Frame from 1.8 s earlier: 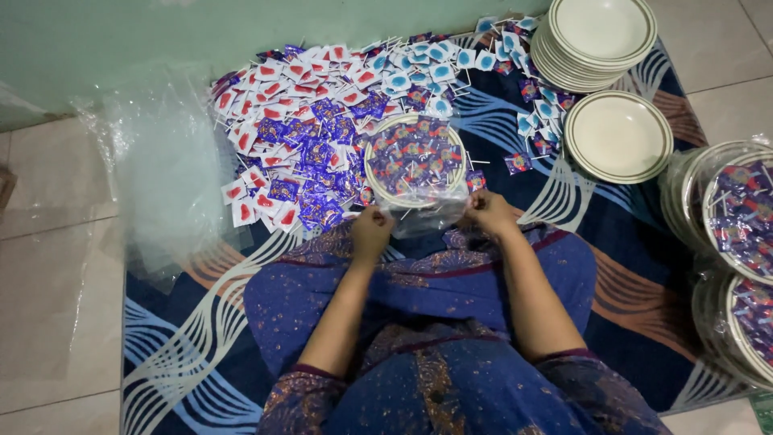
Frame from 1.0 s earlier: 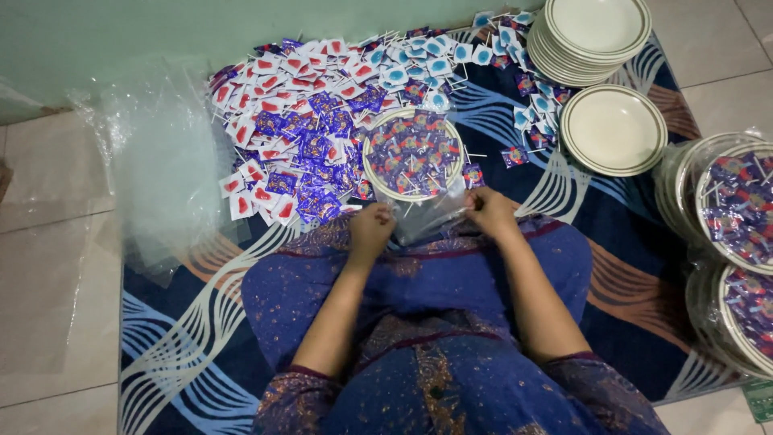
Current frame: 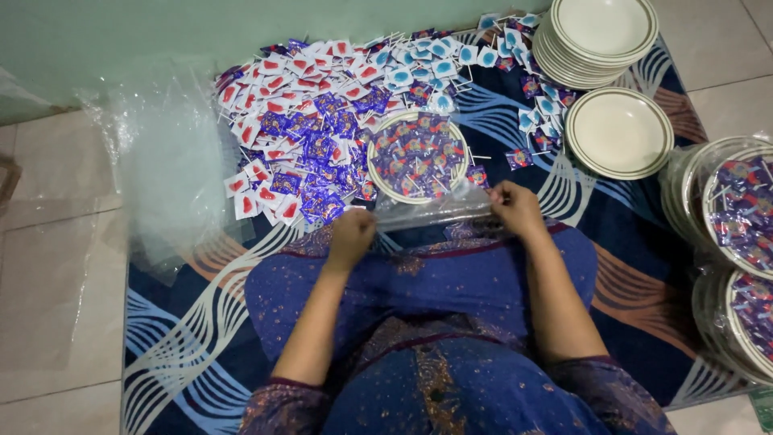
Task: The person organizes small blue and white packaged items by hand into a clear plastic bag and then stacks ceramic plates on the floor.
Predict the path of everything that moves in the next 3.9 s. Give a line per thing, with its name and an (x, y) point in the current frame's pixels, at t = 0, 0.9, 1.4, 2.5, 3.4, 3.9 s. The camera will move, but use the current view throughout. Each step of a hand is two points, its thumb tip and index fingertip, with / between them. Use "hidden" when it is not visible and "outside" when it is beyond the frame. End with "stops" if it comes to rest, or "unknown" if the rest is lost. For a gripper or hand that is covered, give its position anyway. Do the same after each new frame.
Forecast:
bagged plate of purple lollipops: (417, 160) (418, 151) (414, 153) (445, 205) (532, 280) (633, 337)
left hand: (373, 223)/(375, 223) (394, 172)/(391, 174) (389, 183)/(384, 174) (362, 242)/(359, 247) (483, 257)/(489, 255) (442, 215)/(446, 202)
right hand: (493, 205)/(493, 199) (474, 219)/(476, 199) (480, 212)/(480, 197) (492, 208)/(492, 203) (593, 296)/(576, 284) (666, 389)/(659, 376)

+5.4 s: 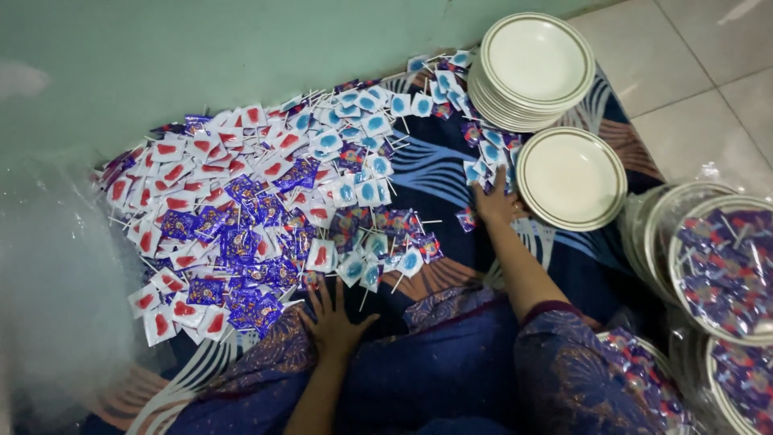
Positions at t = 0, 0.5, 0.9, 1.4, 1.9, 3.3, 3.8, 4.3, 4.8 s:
bunch of blue and white wrapped lollipops: (393, 145) (384, 147) (384, 139) (381, 137) (384, 138) (369, 169) (359, 180) (370, 186) (355, 188)
right hand: (475, 180)/(504, 166) (485, 136)/(518, 132) (427, 161)/(434, 136) (432, 107)/(452, 84) (418, 91)/(435, 69) (404, 156)/(412, 129) (371, 204)/(381, 183) (396, 116)/(410, 95) (370, 202)/(368, 176)

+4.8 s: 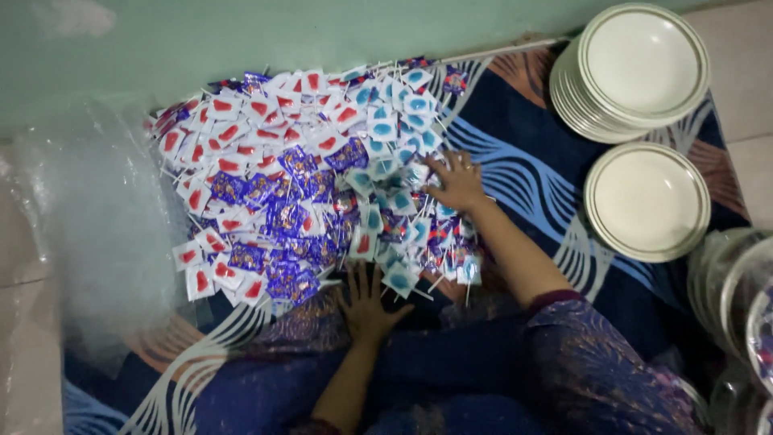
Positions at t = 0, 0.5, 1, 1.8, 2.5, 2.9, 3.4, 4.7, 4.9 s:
cream ceramic plate with green rim: (647, 201) (647, 201) (647, 201) (647, 201) (638, 197) (637, 200) (633, 207) (591, 201) (592, 217)
clear plastic bag: hidden hidden hidden hidden (95, 250) (95, 250) (89, 246) (181, 218) (199, 226)
bunch of blue and white wrapped lollipops: (405, 169) (400, 194) (389, 179) (421, 224) (425, 259) stops
left hand: (416, 307)/(377, 264) (414, 318)/(371, 269) (420, 322)/(380, 265) (418, 315)/(375, 267) (374, 295)/(353, 295) (220, 291)/(186, 282) (172, 327)/(170, 317) (218, 273)/(223, 264) (219, 300)/(226, 288)
right hand: (422, 190)/(424, 161) (415, 201)/(421, 173) (375, 118)/(384, 88) (398, 216)/(401, 197) (615, 222)/(606, 228) (612, 243)/(608, 233) (621, 237)/(622, 240) (593, 249)/(607, 232) (596, 263)/(619, 241)

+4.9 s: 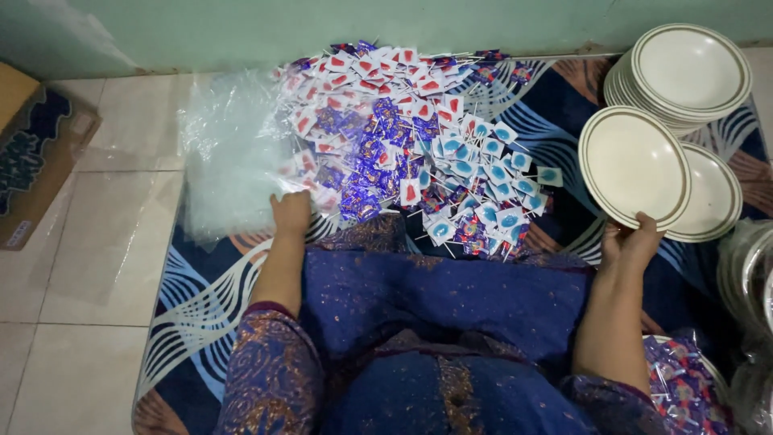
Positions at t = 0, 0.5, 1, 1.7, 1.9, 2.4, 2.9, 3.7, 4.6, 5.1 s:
cream ceramic plate with green rim: (634, 168) (639, 168) (618, 163) (564, 176) (534, 188) (504, 206) (484, 200) (490, 235) (472, 249) (460, 262)
clear plastic bag: (304, 143) (398, 171) (384, 164) (400, 163) (395, 171) (394, 184) (415, 194) (456, 213) (473, 254) (465, 284)
left hand: (304, 205)/(309, 199) (385, 208)/(399, 210) (362, 153)/(366, 143) (451, 175)/(453, 166) (447, 193)/(444, 183) (458, 223)/(459, 213) (490, 272)/(502, 251) (458, 242)/(443, 235) (453, 300)/(428, 252) (419, 351)/(414, 305)
right hand: (633, 213)/(657, 198) (633, 214)/(659, 203) (628, 201)/(653, 203) (595, 205)/(617, 197) (575, 212)/(591, 199) (544, 216)/(554, 200) (519, 218)/(532, 205) (546, 206)/(555, 186) (523, 296)/(531, 282) (538, 347)/(536, 322)

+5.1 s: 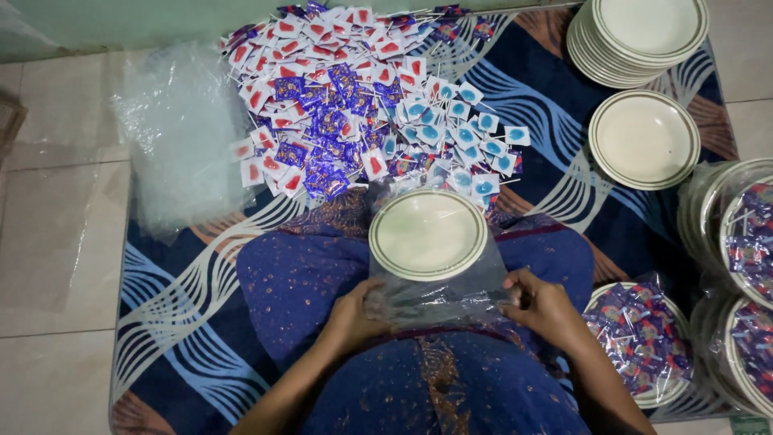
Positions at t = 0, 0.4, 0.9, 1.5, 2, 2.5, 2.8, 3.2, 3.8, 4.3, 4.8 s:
cream ceramic plate with green rim: (428, 234) (423, 238) (420, 243) (421, 248) (417, 239) (417, 244) (414, 246) (416, 244) (409, 237) (415, 234) (423, 246)
clear plastic bag: (432, 256) (426, 258) (424, 260) (424, 260) (419, 255) (421, 253) (416, 256) (419, 254) (413, 247) (419, 244) (425, 251)
left hand: (393, 328)/(385, 282) (366, 297)/(369, 290) (366, 287)/(371, 282) (374, 300)/(369, 285) (357, 280)/(353, 274) (363, 276)/(365, 278) (354, 255)/(358, 266) (369, 294)/(367, 277) (362, 265)/(364, 262) (348, 244)/(354, 242) (373, 280)/(370, 269)
right hand: (509, 311)/(506, 287) (491, 289)/(491, 289) (500, 280)/(494, 280) (482, 300)/(492, 286) (484, 304)/(481, 301) (494, 266)/(492, 251) (466, 287)/(479, 265) (480, 287)/(486, 268) (476, 276)/(471, 256) (479, 247)/(482, 240) (477, 264)/(479, 254)

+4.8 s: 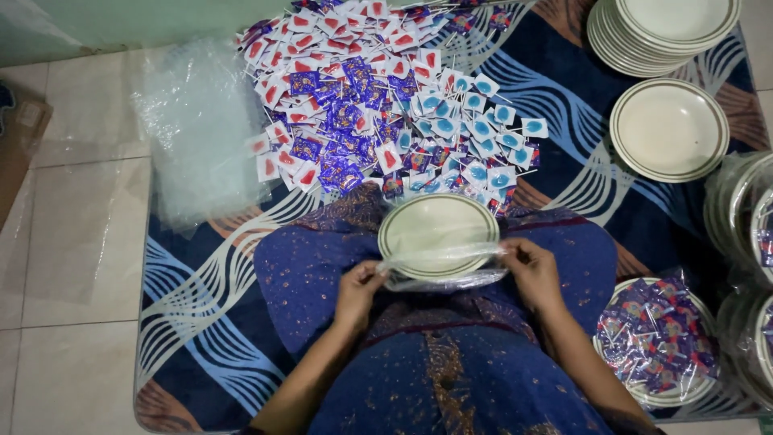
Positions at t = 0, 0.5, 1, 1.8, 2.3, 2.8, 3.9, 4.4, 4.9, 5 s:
cream ceramic plate with green rim: (438, 238) (430, 233) (440, 223) (441, 239) (440, 235) (434, 237) (435, 242) (448, 236) (443, 87) (440, 81)
clear plastic bag: (440, 243) (433, 241) (440, 227) (441, 242) (440, 238) (436, 242) (437, 247) (451, 240) (445, 91) (442, 84)
left hand: (387, 272)/(385, 261) (375, 245)/(375, 241) (370, 230)/(373, 223) (377, 235)/(378, 231) (371, 236)/(361, 233) (383, 250)/(380, 242) (395, 264)/(389, 251) (390, 239)/(387, 234) (397, 125)/(394, 126) (397, 114)/(394, 115)
right hand: (493, 255)/(495, 245) (498, 244)/(505, 231) (513, 222)/(520, 214) (507, 232)/(514, 221) (505, 236)/(515, 225) (495, 239)/(501, 226) (489, 271)/(491, 247) (513, 237)/(512, 228) (498, 116)/(506, 117) (490, 104)/(498, 106)

